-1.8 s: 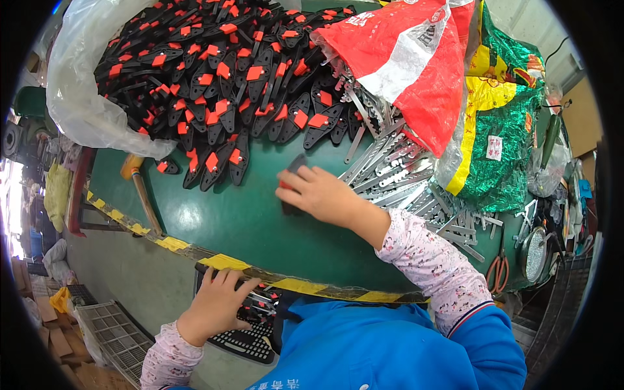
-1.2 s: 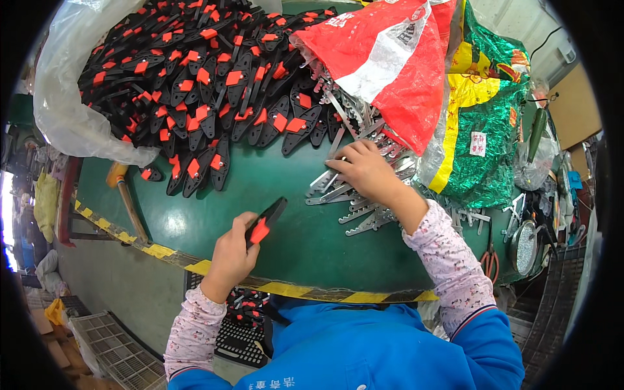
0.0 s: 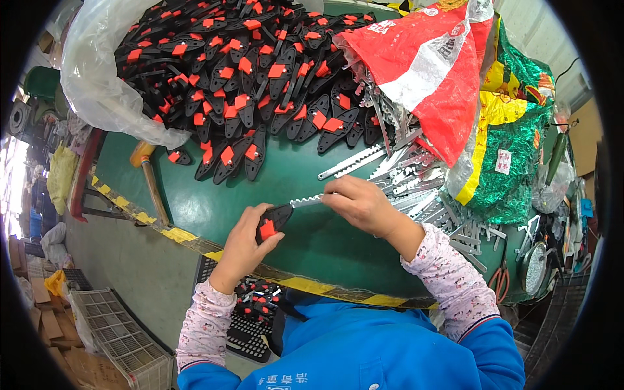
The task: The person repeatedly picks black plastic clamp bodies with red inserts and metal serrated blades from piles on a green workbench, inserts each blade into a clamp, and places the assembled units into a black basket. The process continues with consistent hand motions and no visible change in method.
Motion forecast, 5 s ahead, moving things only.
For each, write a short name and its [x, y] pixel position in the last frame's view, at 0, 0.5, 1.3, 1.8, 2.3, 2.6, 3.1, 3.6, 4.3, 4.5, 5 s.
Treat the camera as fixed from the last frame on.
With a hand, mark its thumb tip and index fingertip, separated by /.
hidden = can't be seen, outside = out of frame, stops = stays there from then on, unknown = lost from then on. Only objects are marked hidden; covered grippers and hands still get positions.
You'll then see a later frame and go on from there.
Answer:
black clamp body with red insert: [273, 223] [301, 230] [309, 258] stops
serrated metal blade: [317, 200] [328, 225] [353, 252] stops
black clamp body with red insert: hidden hidden hidden hidden hidden hidden hidden hidden hidden [365, 123] [362, 215]
heap of black and red clamp bodies: [239, 78] [239, 78] [239, 78] [238, 75] [236, 86] [246, 90] [246, 102] [242, 104] [249, 110] [262, 106] [262, 106]
left hand: [281, 236]/[270, 207] [296, 245]/[297, 212] [303, 250]/[299, 222] [252, 156]/[224, 127] [256, 167]/[225, 131] [286, 206]/[270, 169] [182, 49]/[168, 43] [189, 63]/[177, 53] [269, 145]/[263, 121] [267, 177]/[259, 152] [356, 258]/[335, 214]
right hand: [333, 207]/[328, 201] [323, 234]/[323, 214] [349, 120]/[337, 104] [305, 131]/[297, 94] [280, 84]/[288, 61] [305, 138]/[292, 108] [207, 63]/[202, 34] [230, 62]/[218, 43] [327, 119]/[314, 73] [356, 126]/[361, 111] [390, 205]/[380, 198]

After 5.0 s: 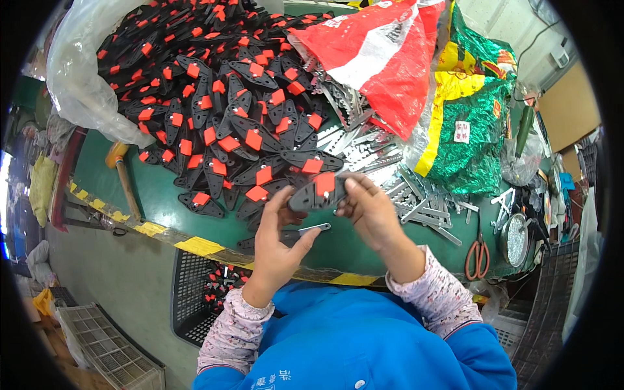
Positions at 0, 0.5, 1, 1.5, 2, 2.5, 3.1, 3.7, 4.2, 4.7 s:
black clamp body with red insert: [320, 191] [290, 268] [279, 263] [280, 263] [288, 265] [285, 257] [285, 262] [291, 270] [303, 283] [289, 272]
serrated metal blade: hidden hidden hidden hidden hidden hidden [352, 212] [341, 249] hidden hidden
heap of serrated metal blades: [390, 175] [390, 175] [375, 184] [359, 176] [346, 177] [348, 177] [356, 179] stops
left hand: [317, 233]/[292, 191] [297, 265]/[288, 257] [279, 259]/[275, 243] [281, 261]/[275, 243] [288, 262]/[285, 245] [294, 265]/[280, 235] [294, 278]/[277, 245] [294, 286]/[283, 254] [314, 289]/[304, 268] [295, 279]/[284, 255]
right hand: [347, 181]/[338, 176] [373, 240]/[373, 215] [403, 212]/[405, 192] [361, 214]/[369, 190] [401, 203]/[414, 179] [352, 193]/[357, 173] [363, 196]/[356, 196] [334, 248]/[327, 250] [303, 270]/[314, 266] [291, 258]/[298, 251]

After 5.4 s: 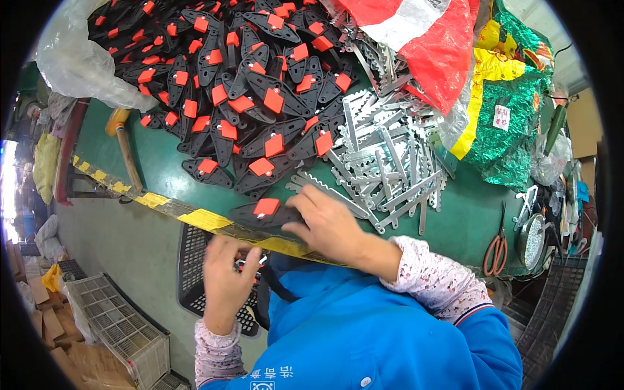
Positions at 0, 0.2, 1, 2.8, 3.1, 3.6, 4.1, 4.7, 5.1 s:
black clamp body with red insert: [265, 213] [258, 223] [269, 237] [301, 248] stops
serrated metal blade: hidden hidden [308, 224] [332, 241] stops
black clamp body with red insert: hidden hidden hidden [267, 229] [269, 230] [288, 237] [300, 243] [288, 240] [288, 240]
serrated metal blade: hidden hidden [301, 203] [316, 220] [317, 220] [327, 228] [327, 225] stops
black clamp body with red insert: hidden hidden hidden [264, 176] [264, 176] [264, 176] [264, 176] [264, 176] [261, 193]
left hand: [257, 254]/[245, 239] [260, 231]/[265, 213] [269, 249]/[264, 216] [270, 245]/[262, 206] [267, 246]/[262, 210] [286, 251]/[284, 217] [308, 251]/[296, 227] [278, 199]/[260, 186] [257, 206]/[248, 188]
right hand: [287, 231]/[291, 208] [289, 252]/[294, 230] [325, 223]/[323, 213] [338, 221]/[345, 212] [338, 224]/[346, 216] [324, 240]/[328, 221] [301, 246]/[313, 226] [323, 206]/[322, 199] [321, 205]/[323, 202]

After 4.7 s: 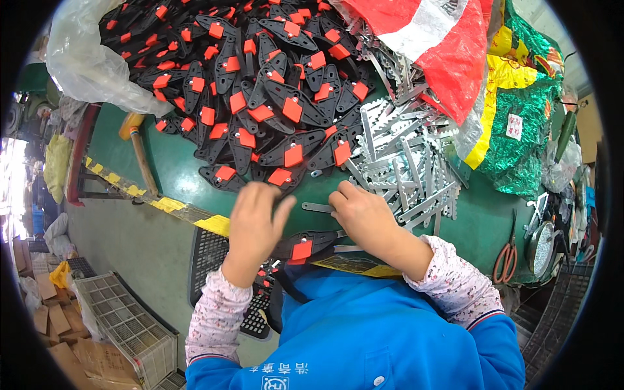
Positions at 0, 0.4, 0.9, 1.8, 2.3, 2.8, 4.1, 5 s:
black clamp body with red insert: [284, 180] [280, 200] [275, 219] [301, 224] stops
serrated metal blade: [320, 208] [317, 202] [323, 174] [347, 207] [338, 221] stops
black clamp body with red insert: [332, 152] [332, 152] [332, 152] [332, 152] [306, 193] [284, 208] [296, 217] [302, 219]
serrated metal blade: hidden hidden hidden hidden hidden [330, 170] [329, 207] [331, 206]
black clamp body with red insert: [292, 151] [292, 151] [292, 151] [292, 151] [292, 151] [292, 151] [292, 151] [287, 202]
black clamp body with red insert: hidden hidden hidden hidden hidden [344, 136] [344, 136] [328, 146]
left hand: [296, 206]/[279, 194] [274, 212]/[267, 195] [280, 233]/[272, 197] [302, 235]/[299, 197] [301, 221]/[302, 185] [285, 222]/[280, 176] [294, 235]/[292, 196] [289, 218]/[285, 178]
right hand: [340, 213]/[339, 207] [337, 212]/[340, 209] [341, 192]/[341, 182] [331, 209]/[330, 207] [319, 200]/[315, 174] [336, 179]/[343, 171] [324, 219]/[317, 198] [380, 148]/[365, 139]

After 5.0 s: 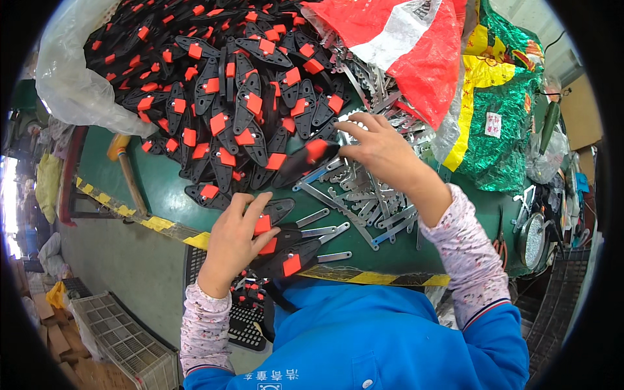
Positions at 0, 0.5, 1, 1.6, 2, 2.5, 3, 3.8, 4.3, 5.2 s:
serrated metal blade: [334, 256] [334, 256] [334, 256] [321, 248] hidden hidden hidden hidden hidden hidden
serrated metal blade: [334, 232] [334, 232] [334, 232] [321, 243] hidden hidden hidden hidden hidden hidden
serrated metal blade: [318, 232] [318, 232] [318, 232] [304, 242] hidden hidden hidden hidden hidden hidden
serrated metal blade: [313, 217] [313, 217] [307, 227] [300, 237] hidden hidden hidden hidden hidden hidden
black clamp body with red insert: [269, 216] [272, 221] [290, 232] [288, 258] hidden hidden hidden hidden hidden hidden
serrated metal blade: hidden [322, 196] [322, 217] hidden hidden hidden hidden hidden hidden hidden
black clamp body with red insert: [307, 159] [317, 183] [317, 183] [313, 196] [297, 187] [299, 214] [276, 237] [285, 237] [293, 253] [292, 255]
serrated metal blade: hidden hidden hidden hidden hidden [325, 198] [340, 182] [323, 208] [333, 247] [333, 247]
black clamp body with red insert: hidden [302, 164] [302, 164] [302, 164] [302, 164] [302, 164] [302, 164] [302, 164] [285, 181] [284, 226]
left hand: [273, 232]/[266, 194] [277, 236]/[268, 198] [288, 249]/[285, 210] [290, 276]/[276, 236] [266, 273]/[253, 242] [306, 232]/[282, 190] [285, 252]/[267, 218] [295, 250]/[276, 218] [300, 244]/[270, 202] [287, 241]/[276, 204]
right hand: [358, 157]/[343, 150] [353, 188]/[350, 179] [330, 225]/[328, 211] [322, 195]/[309, 176] [308, 199]/[303, 186] [324, 205]/[329, 197] [335, 176]/[337, 163] [312, 208]/[299, 208] [295, 207]/[282, 170] [342, 190]/[337, 182]

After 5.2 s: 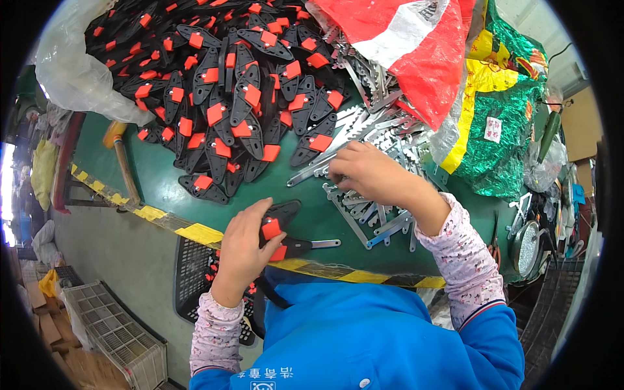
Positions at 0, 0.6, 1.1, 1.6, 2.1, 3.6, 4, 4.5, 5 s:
black clamp body with red insert: [285, 250] [285, 250] [285, 250] [285, 250] [285, 250] [285, 250] [285, 250] [298, 243] hidden
black clamp body with red insert: [277, 220] [272, 222] [281, 224] [278, 236] [286, 226] [286, 226] [286, 226] [297, 229] hidden
serrated metal blade: [327, 173] [305, 205] [310, 212] [324, 225] [325, 224] [325, 224] [325, 224] [314, 223] hidden
black clamp body with red insert: [314, 141] [314, 141] [314, 141] [314, 141] hidden [266, 207] [278, 209] [293, 216] hidden
serrated metal blade: hidden hidden hidden hidden hidden [337, 165] [332, 177] [302, 210] hidden
left hand: [279, 236]/[269, 198] [270, 237]/[266, 201] [282, 238]/[272, 203] [282, 238]/[271, 206] [283, 205]/[266, 167] [273, 223]/[258, 189] [282, 224]/[267, 190] [311, 250]/[290, 204] [237, 273]/[217, 238]
right hand: [337, 187]/[332, 178] [302, 217]/[304, 205] [309, 224]/[302, 204] [290, 183]/[288, 177] [297, 166]/[289, 159] [352, 156]/[359, 146] [331, 175]/[336, 164] [291, 196]/[298, 185] [248, 192]/[241, 181]

